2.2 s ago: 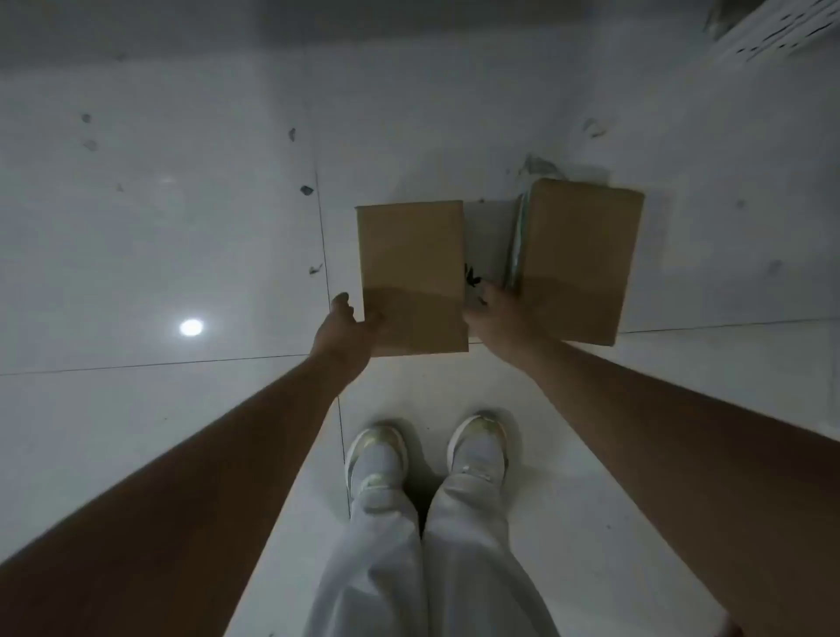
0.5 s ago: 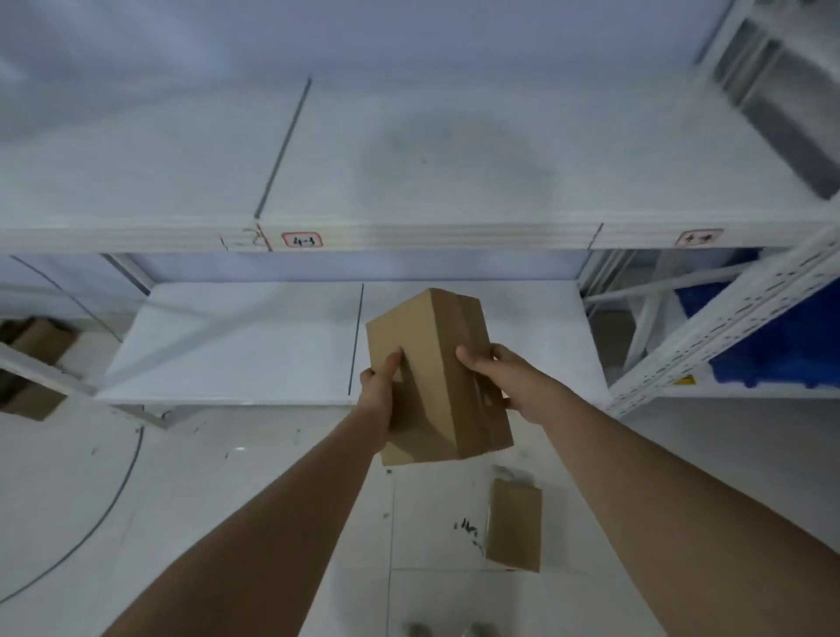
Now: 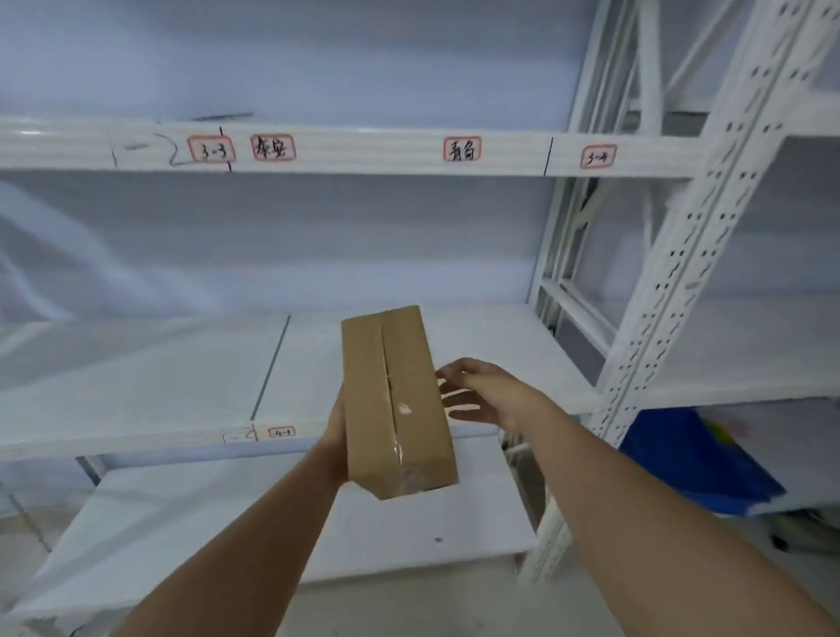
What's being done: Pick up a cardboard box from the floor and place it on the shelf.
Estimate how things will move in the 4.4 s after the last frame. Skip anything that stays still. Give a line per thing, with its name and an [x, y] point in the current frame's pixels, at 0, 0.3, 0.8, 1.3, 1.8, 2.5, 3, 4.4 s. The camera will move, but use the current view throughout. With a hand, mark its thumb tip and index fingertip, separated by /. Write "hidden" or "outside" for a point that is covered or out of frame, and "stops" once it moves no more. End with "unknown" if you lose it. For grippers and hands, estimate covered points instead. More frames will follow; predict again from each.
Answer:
cardboard box with white shipping label: [395, 412] [413, 304] [413, 245] [399, 177] [398, 170] [430, 14] outside [472, 30]
right hand: [437, 374]/[439, 384] [438, 265]/[433, 289] [435, 194]/[447, 174] [451, 135]/[448, 109] [450, 125]/[441, 99] outside outside [523, 134]/[516, 130]

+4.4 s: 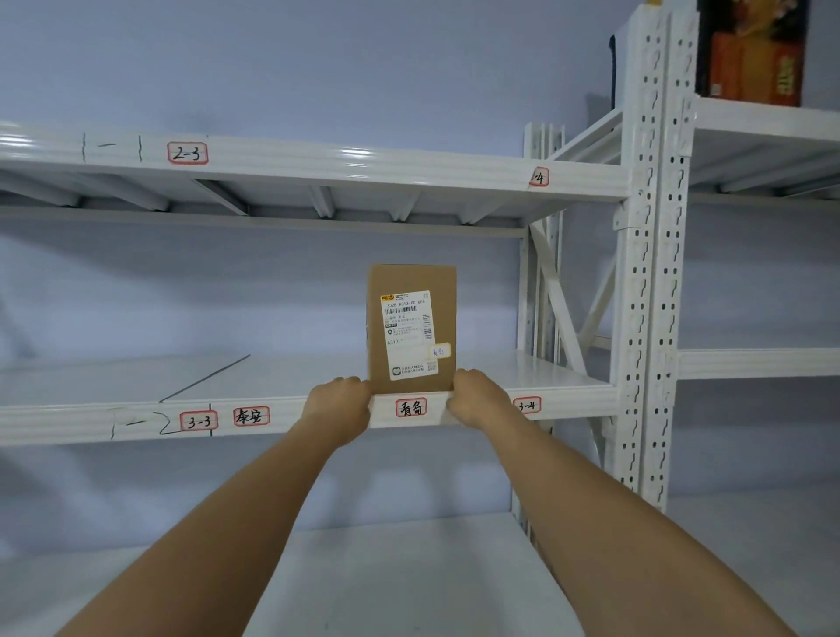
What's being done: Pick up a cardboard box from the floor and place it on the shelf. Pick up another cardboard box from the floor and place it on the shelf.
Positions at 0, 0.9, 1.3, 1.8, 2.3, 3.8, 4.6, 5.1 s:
left hand: [358, 397]/[360, 391] [365, 500]/[357, 487] [372, 586]/[362, 571] outside outside outside outside outside
right hand: [457, 399]/[454, 391] [448, 491]/[441, 482] [456, 568]/[451, 561] outside outside outside outside outside

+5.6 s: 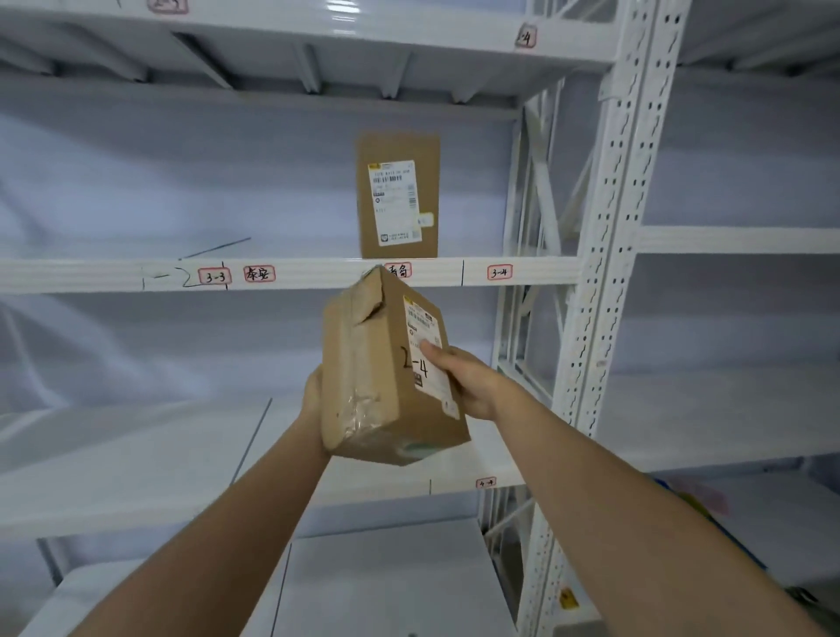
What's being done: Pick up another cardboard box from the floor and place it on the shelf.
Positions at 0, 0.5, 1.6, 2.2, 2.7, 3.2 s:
cardboard box marked 2-4: [392, 366] [381, 270] [289, 165] [268, 178] [257, 199] [256, 198]
left hand: [341, 358]/[369, 365] [318, 272]/[307, 263] [237, 160]/[236, 136] [242, 177]/[214, 158] [239, 195]/[213, 187] [232, 217]/[213, 215]
right hand: [417, 346]/[410, 357] [416, 252]/[405, 239] [325, 162]/[334, 145] [288, 192]/[299, 169] [287, 218]/[296, 199] [291, 237]/[299, 223]

